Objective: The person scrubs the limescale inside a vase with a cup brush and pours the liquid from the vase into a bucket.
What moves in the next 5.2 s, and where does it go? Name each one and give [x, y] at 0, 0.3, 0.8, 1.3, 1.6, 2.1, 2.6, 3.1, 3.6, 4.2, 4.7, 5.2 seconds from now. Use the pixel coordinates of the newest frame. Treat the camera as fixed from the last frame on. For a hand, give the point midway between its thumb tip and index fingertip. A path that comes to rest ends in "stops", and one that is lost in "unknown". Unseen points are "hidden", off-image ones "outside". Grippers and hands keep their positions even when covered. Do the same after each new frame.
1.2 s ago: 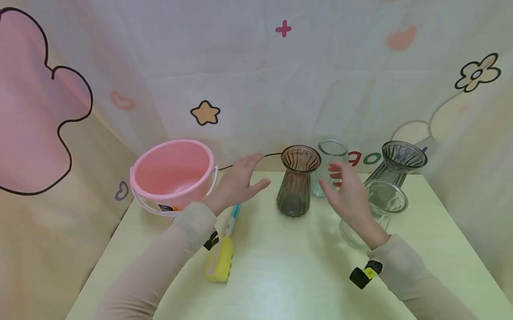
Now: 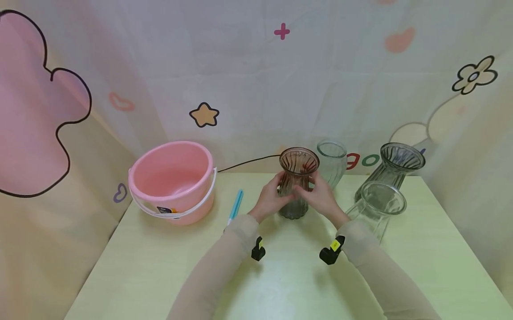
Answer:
brown ribbed glass vase: [296, 184] [293, 191] [283, 209] [281, 216] stops
cup brush with yellow sponge and blue handle: [228, 233] [228, 233] [228, 233] [228, 233] [228, 233] [228, 235] [231, 234] [229, 228] [225, 232] [231, 162] [267, 149] [278, 176]
left hand: [291, 180] [290, 188] [281, 207] [277, 214] [270, 214] [248, 194] [242, 199] [246, 190] [254, 183] [231, 111] [259, 91] [278, 130]
right hand: [297, 175] [294, 183] [287, 201] [284, 208] [283, 208] [281, 211] stops

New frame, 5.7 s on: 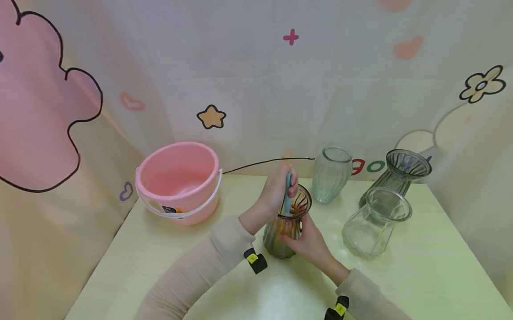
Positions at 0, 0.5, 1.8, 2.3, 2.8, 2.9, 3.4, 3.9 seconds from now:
cup brush with yellow sponge and blue handle: [286, 215] [289, 215] [288, 215] [288, 215] [288, 189] [287, 182] [285, 187] [289, 214]
left hand: [291, 173] [297, 175] [294, 173] [292, 175] [293, 146] [292, 139] [285, 145] [296, 175]

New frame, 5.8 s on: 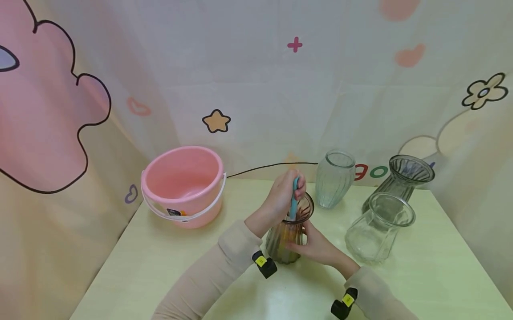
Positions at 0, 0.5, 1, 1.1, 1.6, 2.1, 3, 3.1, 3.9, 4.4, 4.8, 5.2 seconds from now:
cup brush with yellow sponge and blue handle: [292, 220] [292, 203] [291, 191] [291, 192] [290, 216] [292, 220] [289, 189] [290, 194] [293, 219] [292, 208] [288, 191] [289, 205]
left hand: [298, 181] [299, 165] [296, 148] [295, 150] [292, 174] [295, 179] [292, 149] [294, 154] [300, 179] [298, 167] [292, 149] [293, 164]

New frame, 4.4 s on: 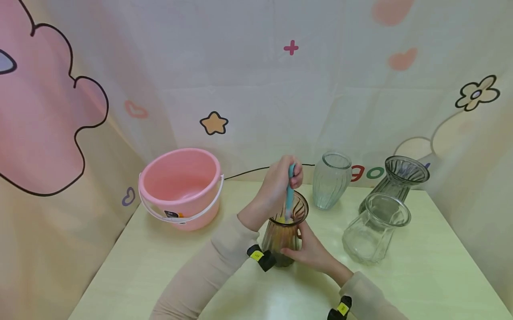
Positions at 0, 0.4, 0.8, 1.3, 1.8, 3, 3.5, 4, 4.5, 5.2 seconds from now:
cup brush with yellow sponge and blue handle: [289, 209] [284, 191] [286, 205] [288, 219] [284, 196] [286, 218] [286, 219] [286, 204] [283, 195] [287, 219]
left hand: [295, 168] [288, 150] [290, 165] [291, 178] [286, 155] [290, 179] [290, 179] [289, 163] [284, 153] [292, 179]

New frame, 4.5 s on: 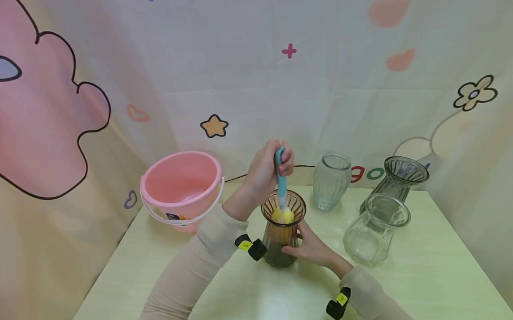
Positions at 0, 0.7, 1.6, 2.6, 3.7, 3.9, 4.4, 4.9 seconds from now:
cup brush with yellow sponge and blue handle: [282, 196] [287, 220] [280, 194] [284, 219] [278, 192] [278, 193] [284, 218] [285, 218]
left hand: [283, 154] [291, 180] [280, 154] [286, 181] [275, 153] [276, 155] [286, 178] [287, 179]

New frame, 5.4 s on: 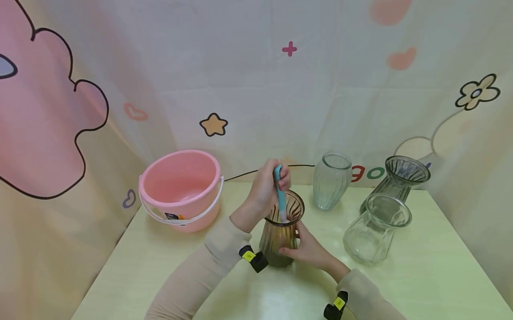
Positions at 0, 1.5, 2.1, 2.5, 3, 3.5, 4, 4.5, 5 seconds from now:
cup brush with yellow sponge and blue handle: [282, 210] [285, 218] [284, 218] [283, 208] [281, 194] [287, 220] [286, 219] [283, 194] [282, 176]
left hand: [282, 170] [285, 177] [286, 178] [285, 167] [281, 153] [290, 178] [289, 177] [286, 150] [285, 121]

